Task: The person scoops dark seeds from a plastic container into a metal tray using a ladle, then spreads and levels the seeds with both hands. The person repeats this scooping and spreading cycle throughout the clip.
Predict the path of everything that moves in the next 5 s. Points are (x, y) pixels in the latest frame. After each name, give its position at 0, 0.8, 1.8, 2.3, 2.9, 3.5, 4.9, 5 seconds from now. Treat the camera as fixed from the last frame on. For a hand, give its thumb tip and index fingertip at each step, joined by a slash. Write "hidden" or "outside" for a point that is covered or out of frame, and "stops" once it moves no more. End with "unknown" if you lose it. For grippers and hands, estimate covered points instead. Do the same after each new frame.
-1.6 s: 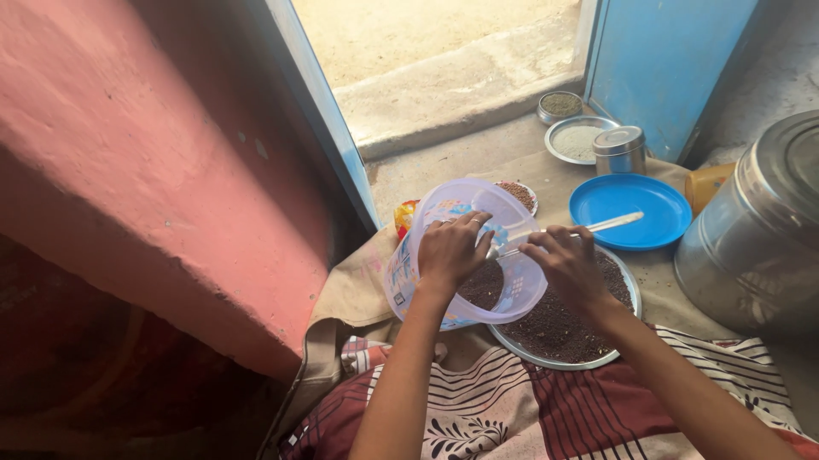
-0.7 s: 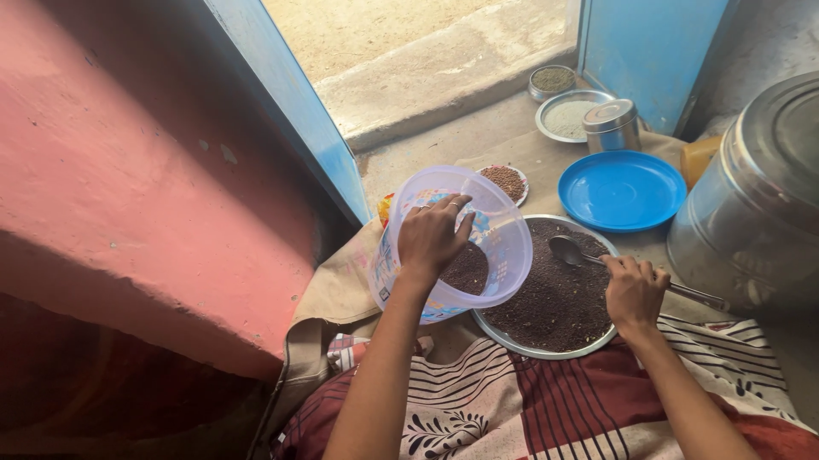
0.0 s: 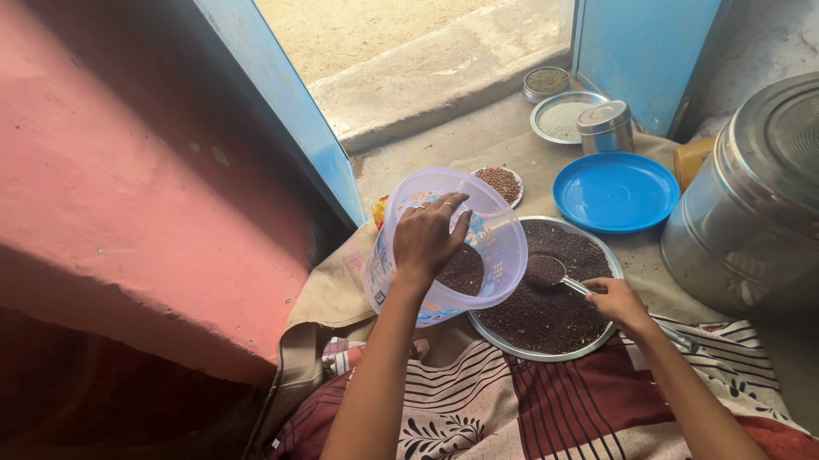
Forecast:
long-handled steel ladle: (604, 299) (590, 248) (653, 277) (627, 301) (617, 300) (592, 255) (609, 312) (611, 292)
left hand: (468, 215)/(463, 197) (476, 213)/(473, 195) (473, 212)/(472, 193) (483, 209)/(480, 190) (481, 213)/(477, 194) (484, 220)/(481, 196) (468, 209)/(462, 193) (469, 208)/(463, 190)
right hand: (585, 295)/(583, 284) (577, 253)/(573, 238) (633, 270)/(623, 256) (613, 301)/(603, 286) (601, 298)/(591, 284) (580, 259)/(570, 238) (606, 312)/(586, 295) (612, 299)/(593, 284)

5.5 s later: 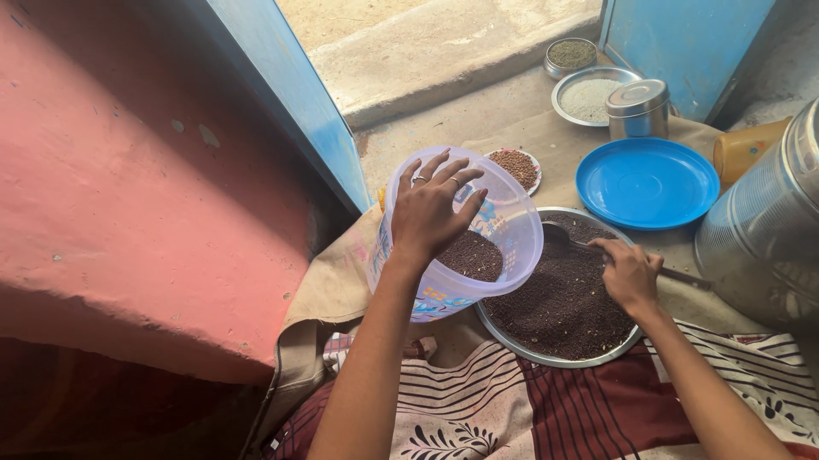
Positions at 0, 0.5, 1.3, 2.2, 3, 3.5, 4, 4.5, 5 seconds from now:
translucent purple plastic container: (457, 233) (458, 242) (447, 248) (449, 246) (452, 245) (451, 246) (451, 246) (449, 248) (456, 246)
long-handled steel ladle: (617, 258) (624, 306) (617, 250) (686, 300) (595, 321) (623, 287) (585, 271) (636, 267) (665, 279)
left hand: (483, 195)/(478, 176) (501, 208)/(498, 189) (497, 216)/(490, 196) (490, 213)/(486, 192) (491, 211)/(486, 190) (505, 216)/(495, 193) (510, 218)/(499, 195) (489, 215)/(480, 195) (485, 211)/(475, 194)
right hand: (608, 255)/(589, 242) (609, 302)/(594, 284) (612, 261)/(603, 234) (672, 295)/(660, 275) (592, 318)/(585, 302) (621, 284)/(613, 266) (581, 273)/(558, 250) (633, 271)/(622, 245) (654, 277)/(639, 253)

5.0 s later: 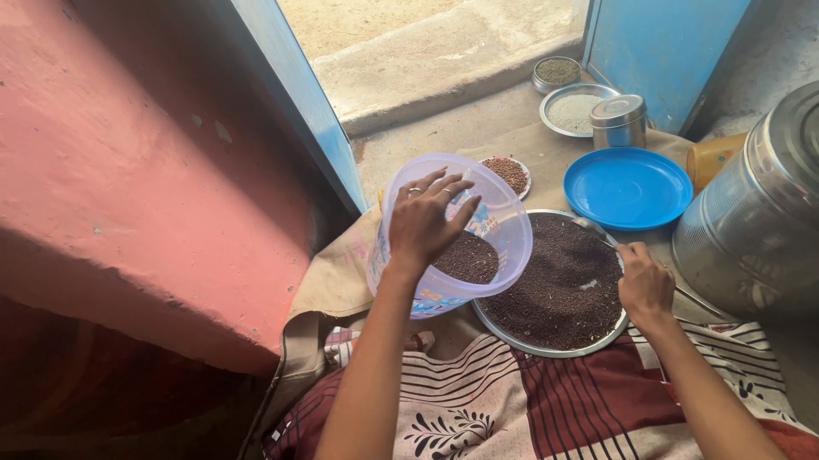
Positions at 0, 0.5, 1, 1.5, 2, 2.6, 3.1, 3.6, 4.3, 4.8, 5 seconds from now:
translucent purple plastic container: (452, 234) (444, 230) (438, 230) (398, 248) stops
long-handled steel ladle: (644, 271) (600, 276) (590, 279) (598, 290) (610, 290) (584, 311) (588, 312) (622, 288) (501, 273) (525, 255) (580, 270)
left hand: (478, 201)/(469, 187) (463, 191)/(454, 180) (447, 199)/(441, 189) (407, 211)/(398, 191) (550, 273)/(517, 242) (550, 264)/(504, 248) (551, 297)/(509, 264) (554, 310)/(516, 269) (551, 309)/(521, 273) (554, 303)/(519, 265) (552, 302)/(516, 264)
right hand: (633, 270)/(620, 247) (611, 291)/(585, 268) (584, 285)/(562, 268) (611, 304)/(589, 279) (622, 303)/(603, 275) (582, 309)/(570, 289) (583, 311)/(576, 290) (625, 296)/(616, 273) (500, 277)/(483, 248) (524, 266)/(513, 242) (580, 277)/(575, 250)

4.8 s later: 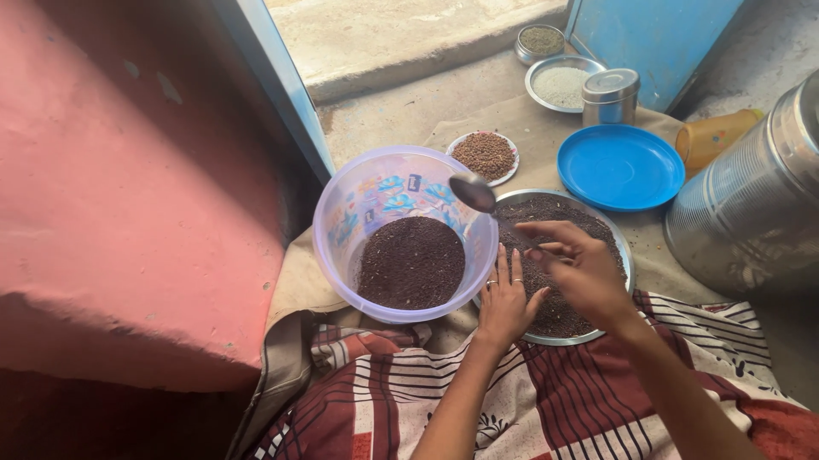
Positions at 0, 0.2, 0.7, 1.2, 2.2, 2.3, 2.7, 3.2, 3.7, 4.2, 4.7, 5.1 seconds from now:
translucent purple plastic container: (406, 235) (406, 235) (406, 235) (406, 235) (406, 235) (406, 235) (391, 243) (393, 238) (427, 224) (448, 212) (452, 211) (456, 210)
long-handled steel ladle: (534, 241) (584, 256) (639, 310) (591, 318) (613, 289) (616, 276) (574, 245) (500, 249) (573, 259) (611, 240) (583, 275) (605, 286)
left hand: (550, 288)/(512, 248) (547, 287)/(509, 247) (570, 324)/(511, 251) (571, 276)/(510, 223) (618, 260)/(553, 182) (601, 246)/(534, 168) (416, 221)/(349, 177) (390, 210)/(343, 174) (441, 200)/(410, 149) (462, 201)/(446, 164) (475, 202)/(455, 163) (479, 202)/(462, 170)
right hand: (532, 254)/(521, 227) (584, 263)/(578, 234) (639, 318)/(636, 294) (592, 326)/(591, 302) (611, 277)/(600, 254) (618, 266)/(605, 243) (570, 236)/(554, 214) (505, 262)/(482, 233) (572, 268)/(566, 234) (611, 250)/(592, 225) (586, 283)/(563, 264) (606, 287)/(595, 269)

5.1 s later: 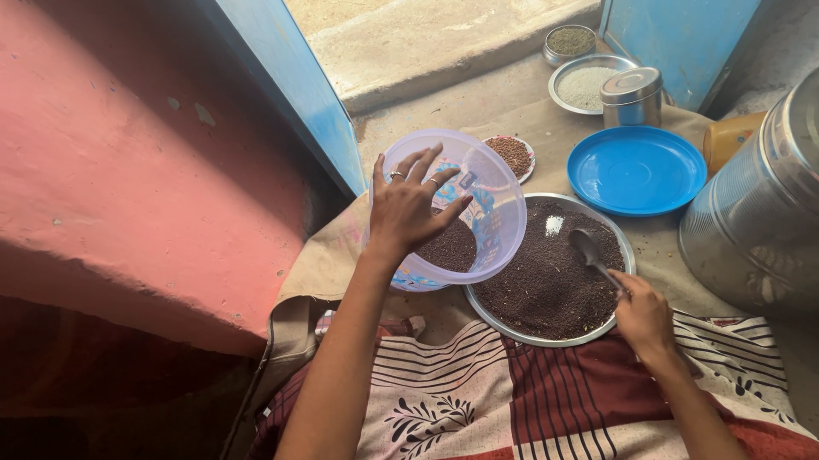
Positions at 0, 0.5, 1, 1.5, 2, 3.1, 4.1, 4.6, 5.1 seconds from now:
long-handled steel ladle: (621, 289) (576, 320) (611, 278) (553, 267) (569, 272) (607, 294) (639, 320) (605, 294) (600, 295)
left hand: (468, 202)/(456, 173) (477, 202)/(463, 171) (481, 202)/(468, 171) (467, 189)/(447, 143) (452, 185)/(433, 145) (462, 185)/(448, 158) (458, 183)/(447, 159) (464, 183)/(451, 160) (464, 184)/(453, 163)
right hand: (621, 290)/(611, 272) (573, 311)/(563, 295) (608, 273)/(602, 248) (551, 274)/(530, 241) (567, 281)/(556, 247) (619, 310)/(595, 277) (602, 332)/(594, 317) (579, 296)/(577, 281) (572, 297)/(566, 286)

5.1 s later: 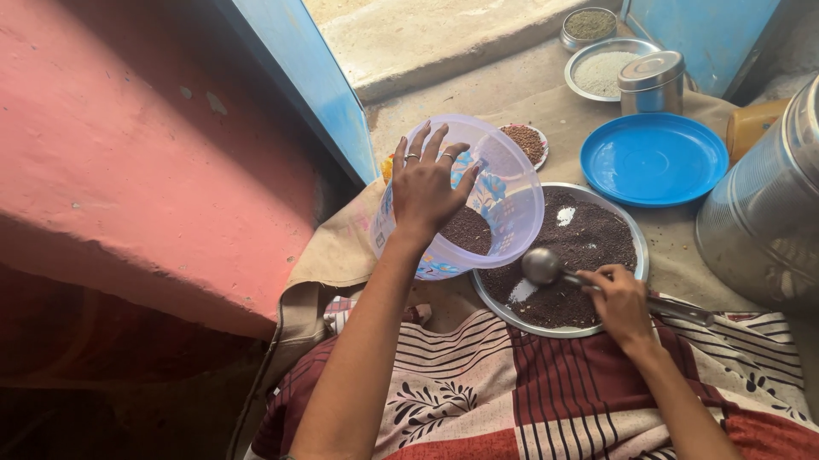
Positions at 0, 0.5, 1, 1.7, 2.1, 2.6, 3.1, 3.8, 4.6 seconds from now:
long-handled steel ladle: (613, 287) (657, 295) (602, 305) (605, 269) (563, 256) (636, 273) (599, 280) (626, 299) (613, 286)
left hand: (476, 171)/(465, 150) (476, 171)/(464, 152) (479, 171)/(469, 151) (491, 179)/(484, 159) (490, 180)/(486, 161) (480, 172)/(477, 153) (479, 168)/(477, 149) (479, 170)/(476, 155) (478, 179)/(473, 150)
right hand: (584, 289)/(578, 278) (637, 277)/(637, 270) (589, 287)/(584, 276) (604, 258)/(595, 231) (555, 259)/(542, 231) (629, 272)/(621, 247) (587, 277)/(567, 258) (623, 300)/(616, 281) (610, 276)/(607, 252)

